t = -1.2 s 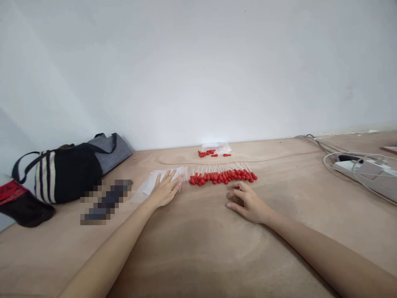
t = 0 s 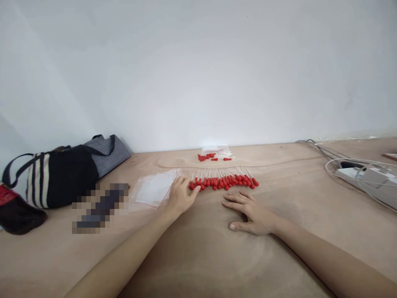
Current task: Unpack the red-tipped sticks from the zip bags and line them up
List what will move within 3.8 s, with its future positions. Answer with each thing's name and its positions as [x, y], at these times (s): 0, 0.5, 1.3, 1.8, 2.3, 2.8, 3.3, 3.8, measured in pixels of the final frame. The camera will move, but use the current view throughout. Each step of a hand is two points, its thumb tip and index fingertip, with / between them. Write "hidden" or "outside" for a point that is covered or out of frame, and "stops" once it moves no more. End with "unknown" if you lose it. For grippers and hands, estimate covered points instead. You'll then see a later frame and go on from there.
red rubber bulb tip: hidden [194, 177] [210, 205] [214, 207] [213, 208] [190, 195] hidden hidden
clear thin stick: hidden [200, 168] [220, 207] [222, 210] [221, 211] [219, 198] [221, 200] [216, 207]
left hand: [198, 188]/[196, 186] [193, 178]/[193, 181] [214, 210]/[215, 206] [212, 207]/[211, 211] [211, 207]/[210, 212] [190, 195]/[194, 194] [203, 212]/[204, 199] [202, 206]/[203, 192]
right hand: [232, 231]/[221, 204] [231, 230]/[222, 204] [219, 208]/[214, 205] [220, 207]/[217, 210] [221, 208]/[218, 210] [229, 202]/[218, 197] [226, 203]/[217, 202] [229, 209]/[217, 204]

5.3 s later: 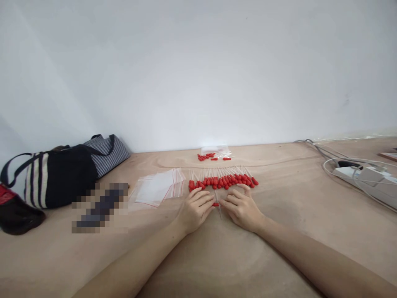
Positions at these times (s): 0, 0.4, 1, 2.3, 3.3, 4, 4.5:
clear thin stick: [218, 204] [218, 204] [218, 204] [192, 213] [215, 205] stops
red rubber bulb tip: [215, 204] [217, 205] [216, 207] hidden [192, 194] [210, 196] [210, 199]
clear thin stick: [221, 205] [223, 206] [222, 208] [217, 195] [217, 195] [217, 199] [219, 204]
left hand: [214, 206]/[218, 204] [213, 204]/[215, 209] [210, 205]/[212, 210] [192, 210]/[188, 221] [192, 196]/[195, 195] [209, 199]/[208, 200] [205, 185]/[203, 183]
right hand: [226, 204]/[219, 205] [224, 204]/[218, 206] [225, 205]/[221, 207] [223, 201]/[218, 197] [221, 196]/[220, 196] [221, 196]/[217, 193] [234, 198]/[230, 196]

